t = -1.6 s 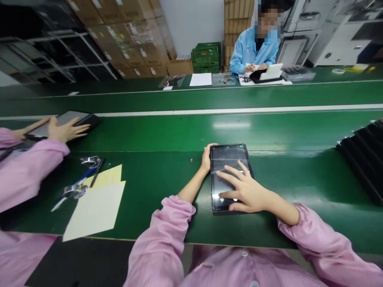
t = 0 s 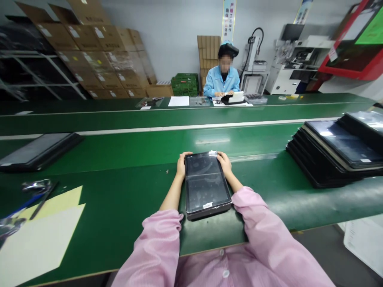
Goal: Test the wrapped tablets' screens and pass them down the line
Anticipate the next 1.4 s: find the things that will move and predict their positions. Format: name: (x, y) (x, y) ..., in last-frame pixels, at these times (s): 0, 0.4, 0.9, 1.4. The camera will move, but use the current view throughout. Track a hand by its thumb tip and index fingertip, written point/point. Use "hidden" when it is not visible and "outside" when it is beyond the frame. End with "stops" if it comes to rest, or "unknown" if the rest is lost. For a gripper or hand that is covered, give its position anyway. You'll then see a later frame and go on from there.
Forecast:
left hand: (181, 150)/(191, 154) (184, 159)/(190, 152) (190, 157)/(190, 152) (185, 156)/(190, 155)

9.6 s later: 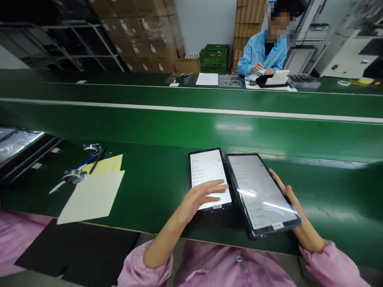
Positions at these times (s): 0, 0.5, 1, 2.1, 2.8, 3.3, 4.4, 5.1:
black tablet in plastic film: (260, 192) (269, 186) (265, 188) (265, 188) (265, 188) (265, 188) (263, 188) (263, 190)
left hand: (203, 184)/(219, 179) (198, 157)/(201, 164) (203, 178)/(200, 159) (195, 162)/(197, 161) (198, 163)/(200, 157) (197, 165)/(200, 157) (229, 178)/(236, 160) (220, 169)/(219, 162)
right hand: (287, 183)/(270, 172) (288, 176)/(278, 166) (256, 199)/(251, 190) (303, 173)/(280, 173) (318, 168)/(290, 167) (289, 181)/(264, 175) (280, 155)/(262, 161) (284, 152)/(265, 158)

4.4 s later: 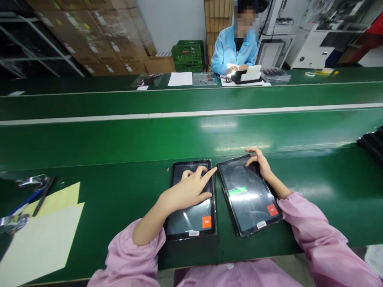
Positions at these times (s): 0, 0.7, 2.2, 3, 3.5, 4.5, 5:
black tablet in plastic film: (248, 192) (248, 194) (237, 195) (236, 196) (235, 196) (247, 197) (247, 198)
black tablet in plastic film: (191, 201) (191, 201) (190, 189) (195, 190) (193, 190) (190, 205) (190, 206)
left hand: (210, 190)/(216, 168) (200, 181)/(199, 172) (207, 158)/(206, 162) (215, 175)/(221, 165) (213, 173)/(220, 163) (200, 180)/(206, 163) (202, 183)/(210, 160)
right hand: (259, 156)/(245, 162) (263, 152)/(246, 159) (236, 152)/(240, 158) (240, 151)/(248, 160) (241, 147)/(245, 154) (254, 192)/(253, 160) (257, 178)/(257, 158)

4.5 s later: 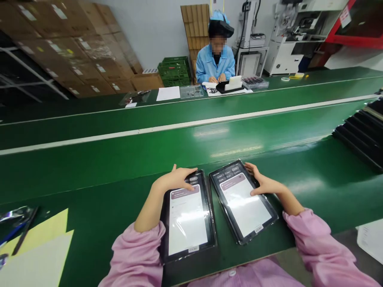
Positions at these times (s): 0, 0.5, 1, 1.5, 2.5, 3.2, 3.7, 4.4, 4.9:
black tablet in plastic film: (242, 199) (243, 200) (243, 200) (243, 200) (241, 201) (235, 200) (243, 182) (244, 200) (246, 200)
black tablet in plastic film: (187, 215) (187, 216) (187, 217) (188, 218) (187, 219) (195, 192) (193, 200) (189, 214) (190, 222)
left hand: (194, 189)/(199, 171) (197, 191)/(203, 167) (197, 202)/(205, 172) (194, 199)/(205, 186) (193, 199)/(203, 184) (188, 198)/(202, 181) unknown
right hand: (247, 193)/(243, 162) (248, 179)/(247, 159) (249, 179)/(247, 166) (250, 180)/(250, 175) (250, 180)/(245, 170) (240, 160)/(232, 156) (237, 159)/(236, 155) (244, 160)/(239, 165) (251, 168)/(247, 160)

